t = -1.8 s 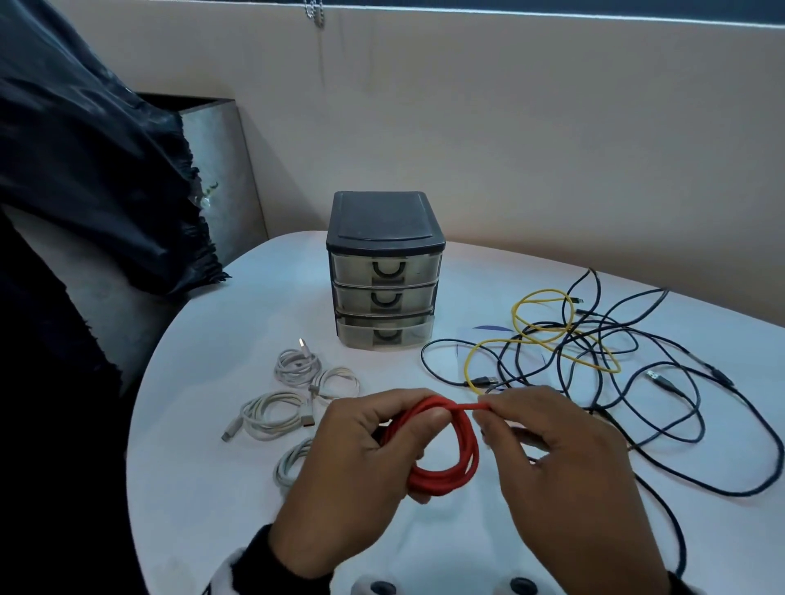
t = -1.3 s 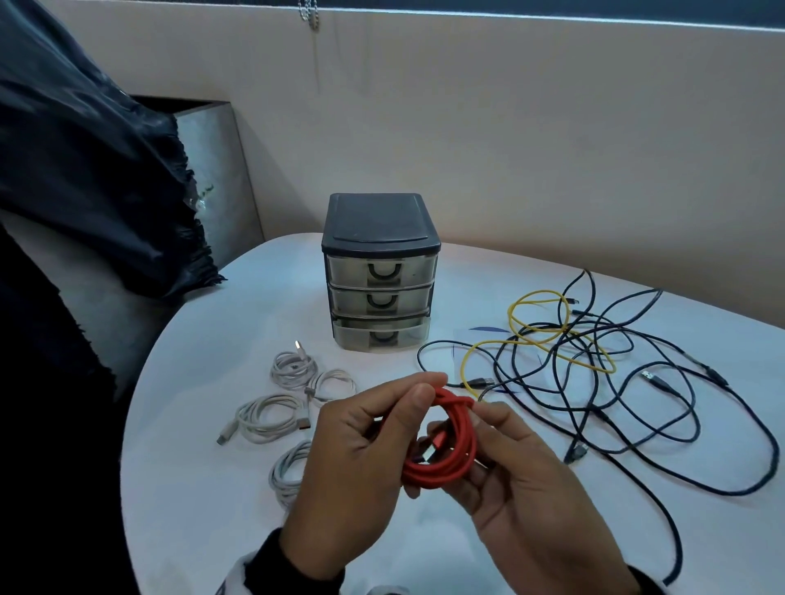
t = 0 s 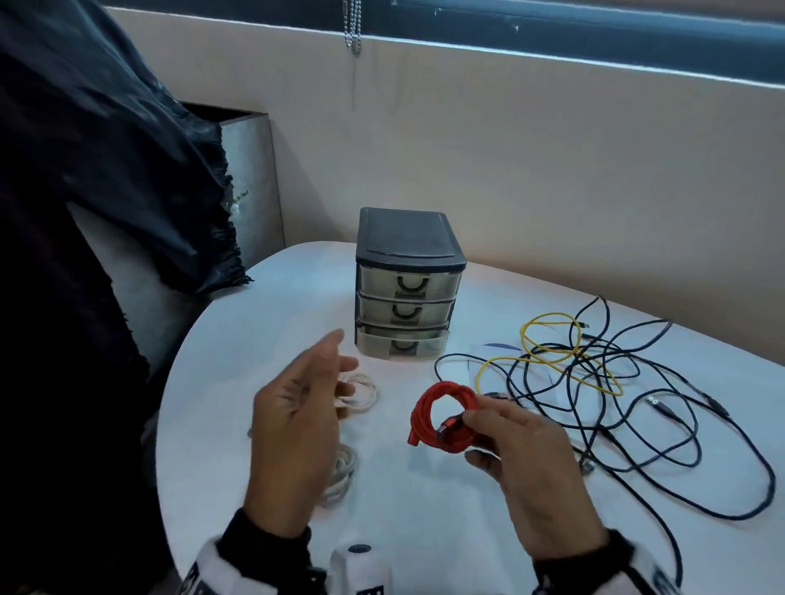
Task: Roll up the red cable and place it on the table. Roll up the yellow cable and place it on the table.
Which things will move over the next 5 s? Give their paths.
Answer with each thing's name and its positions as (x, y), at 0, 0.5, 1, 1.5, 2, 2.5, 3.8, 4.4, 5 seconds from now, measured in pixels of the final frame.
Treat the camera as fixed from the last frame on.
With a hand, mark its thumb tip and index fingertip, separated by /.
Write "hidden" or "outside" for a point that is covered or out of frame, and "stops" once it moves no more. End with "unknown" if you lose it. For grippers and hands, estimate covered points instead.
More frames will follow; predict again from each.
red cable: (443, 416) (386, 425) stops
yellow cable: (552, 351) (552, 351) (562, 356) (611, 301) (689, 220) (650, 207) (601, 146) (549, 321) (510, 378)
left hand: (325, 345)/(348, 331) (342, 352)/(361, 351) (490, 378)/(470, 403) (565, 233)/(554, 253) (739, 84)/(713, 106) (572, 245)/(556, 238) (560, 135)/(577, 173) (518, 295)/(511, 291) (455, 363)/(482, 378)
right hand: (462, 421)/(452, 411) (482, 443)/(480, 437) (557, 447)/(553, 456) (706, 374)/(704, 392) (598, 260)/(590, 275) (628, 132)/(646, 176) outside (777, 173)/(738, 157) (515, 381)/(501, 383)

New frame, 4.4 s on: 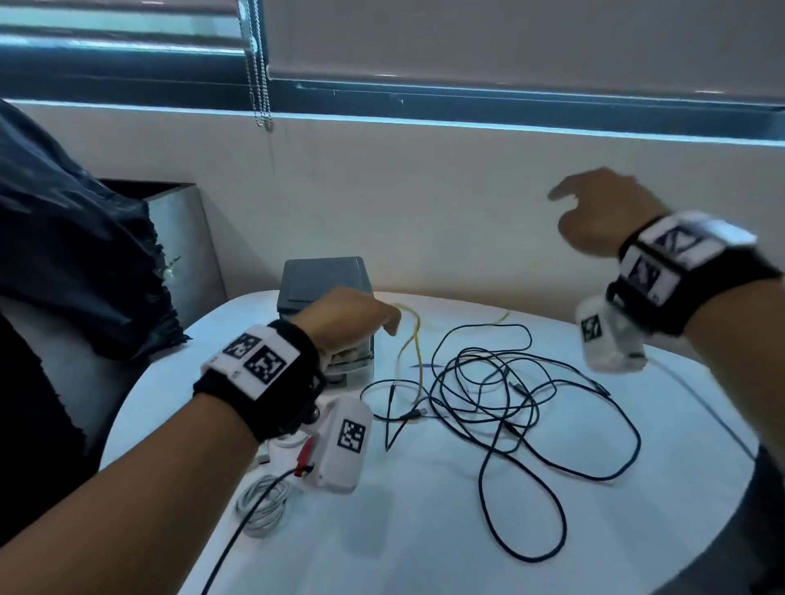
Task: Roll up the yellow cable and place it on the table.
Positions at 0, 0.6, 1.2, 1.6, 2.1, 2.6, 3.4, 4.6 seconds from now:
yellow cable: (415, 343) (404, 394) (400, 440) (413, 431) (424, 416) (385, 395) (351, 401) (314, 396)
left hand: (394, 326)/(385, 324) (362, 388)/(381, 397) (331, 377)/(353, 377) (348, 386)/(365, 386) (395, 415)/(403, 439) (380, 413)/(383, 442) (326, 368)/(346, 374) (286, 362)/(310, 346)
right hand: (559, 216)/(540, 204) (413, 396)/(400, 399) (375, 468)/(371, 459) (435, 440)/(435, 448) (444, 403)/(438, 364) (406, 418)/(392, 380) (388, 433)/(374, 428) (353, 482)/(336, 485)

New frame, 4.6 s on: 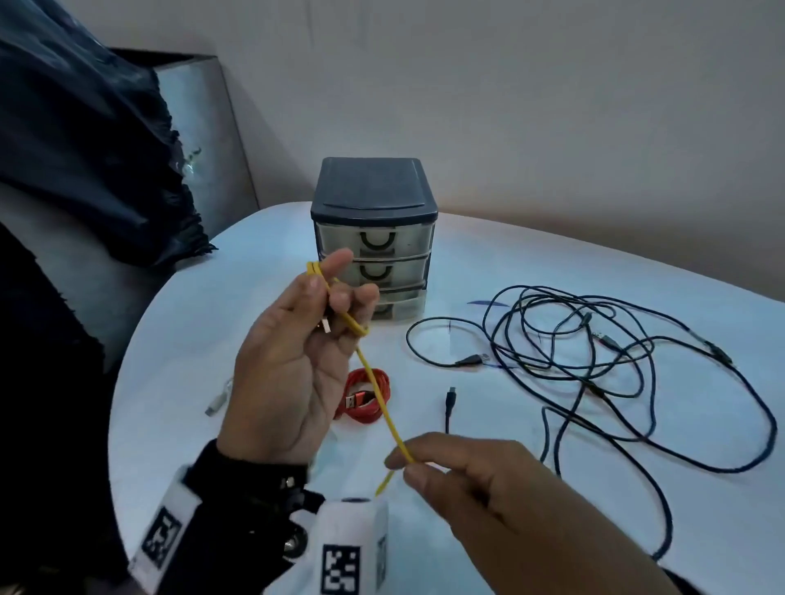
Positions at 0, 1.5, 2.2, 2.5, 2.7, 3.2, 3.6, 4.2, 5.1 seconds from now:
yellow cable: (358, 337) (450, 410) (413, 389) (355, 322) (349, 348) (428, 447) (452, 434) (444, 427) (469, 440)
left hand: (319, 283)/(353, 264) (437, 376)/(443, 434) (385, 318)/(394, 375) (322, 301)/(372, 296) (308, 307)/(353, 299) (435, 372)/(442, 448) (431, 375)/(472, 387) (420, 361)/(455, 375) (444, 358)/(493, 376)
right hand: (409, 460)/(384, 460) (456, 439)/(441, 434) (483, 384)/(463, 380) (470, 386)/(460, 377) (394, 483)/(372, 479) (438, 410)/(423, 425) (489, 376)/(478, 391) (506, 368)/(485, 389) (525, 359)/(508, 384)

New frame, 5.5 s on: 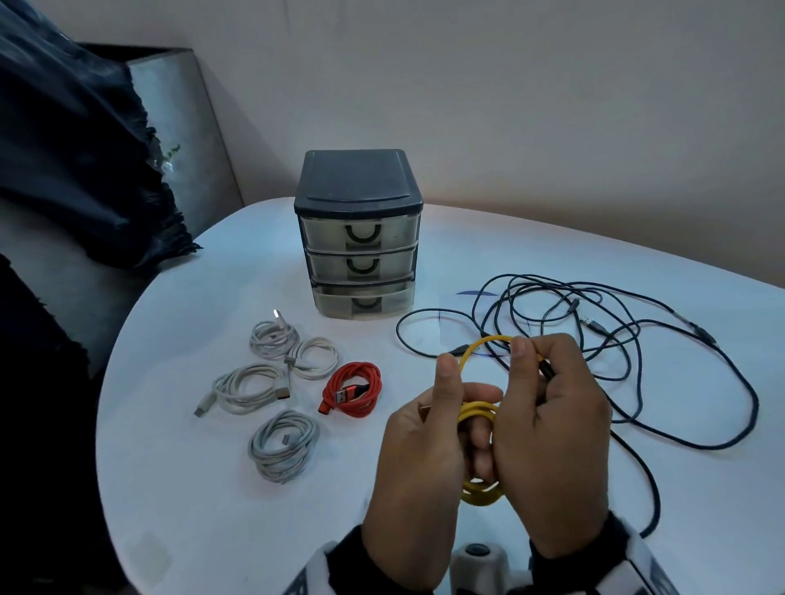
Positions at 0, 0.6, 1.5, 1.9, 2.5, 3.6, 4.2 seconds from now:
yellow cable: (478, 436) (454, 416) (434, 413) (426, 402) (427, 399) (407, 362) (406, 374)
left hand: (450, 360)/(508, 403) (423, 356)/(454, 353) (423, 355)/(427, 376) (406, 349)/(414, 364) (406, 349)/(419, 358) (393, 342)/(402, 339) (405, 348)/(402, 337)
right hand: (517, 342)/(510, 371) (549, 337)/(532, 355) (462, 373)/(446, 392) (457, 383)/(425, 379) (400, 413)/(392, 388) (496, 415)/(520, 430) (430, 397)/(439, 401)

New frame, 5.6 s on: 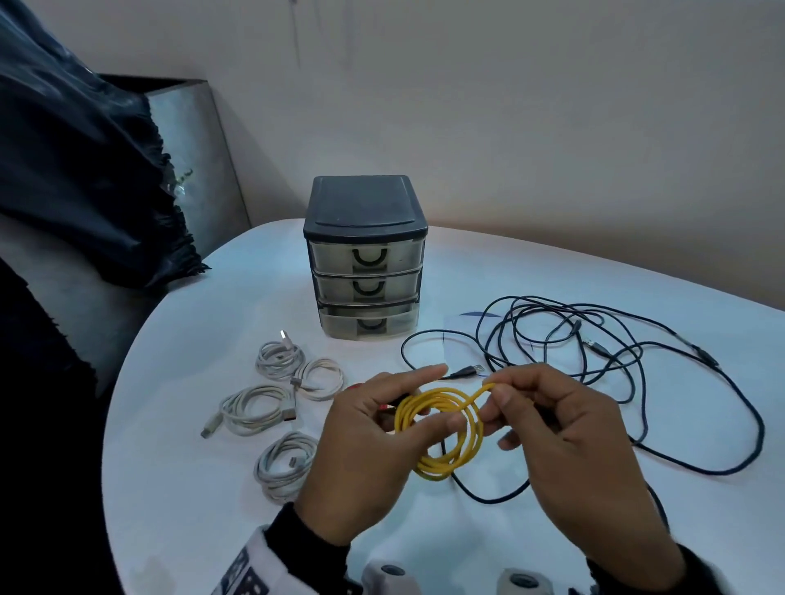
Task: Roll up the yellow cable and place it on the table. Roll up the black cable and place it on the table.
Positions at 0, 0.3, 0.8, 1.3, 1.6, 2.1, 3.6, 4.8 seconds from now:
yellow cable: (438, 431) (405, 412) (423, 423) (418, 406) (437, 411) (418, 403) (347, 482) (377, 493)
black cable: (570, 372) (570, 372) (570, 372) (570, 372) (570, 372) (570, 372) (570, 372) (647, 339)
left hand: (461, 418)/(452, 370) (415, 380)/(419, 364) (437, 384)/(429, 364) (409, 367)/(432, 363) (425, 373)/(451, 364) (415, 355)/(430, 352) (283, 334)/(291, 330) (409, 297)/(402, 361)
right hand: (497, 389)/(483, 392) (483, 405)/(471, 408) (498, 392)/(483, 404) (493, 395)/(488, 411) (496, 391)/(480, 391) (472, 430)/(429, 407) (365, 462)/(395, 497) (718, 346)/(732, 378)

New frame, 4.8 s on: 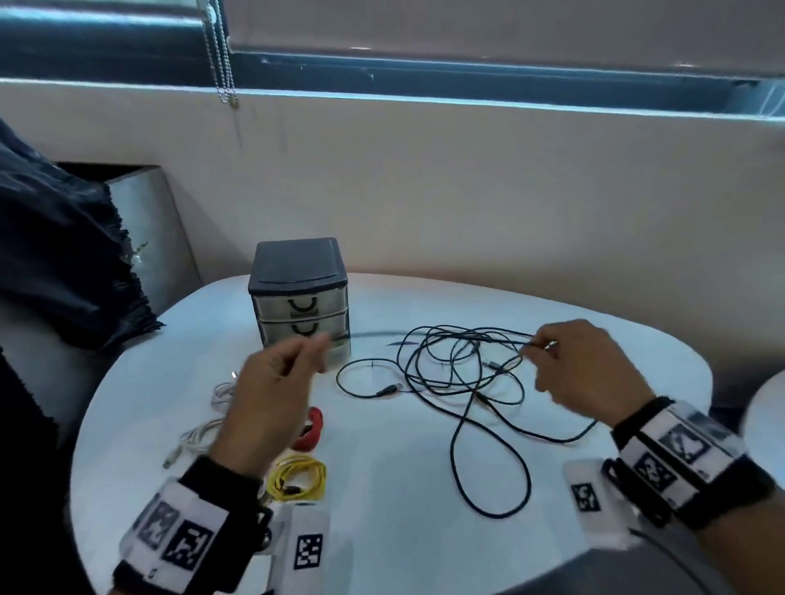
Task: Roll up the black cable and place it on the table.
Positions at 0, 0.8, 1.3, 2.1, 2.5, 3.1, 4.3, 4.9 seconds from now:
black cable: (442, 340) (358, 368) (340, 403) (326, 395) (362, 418) (326, 455) (319, 388) (355, 412)
left hand: (316, 330)/(315, 373) (340, 355)/(353, 386) (283, 355)/(310, 360) (308, 375)/(339, 371) (346, 390)/(363, 425) (302, 373)/(322, 396) (285, 371)/(332, 378) (335, 385)/(362, 432)
right hand: (526, 345)/(534, 364) (370, 370)/(351, 365) (341, 410)/(337, 430) (349, 421)/(335, 422) (373, 402)/(366, 411) (341, 452)/(335, 459) (361, 405)/(351, 412) (372, 386)/(354, 389)

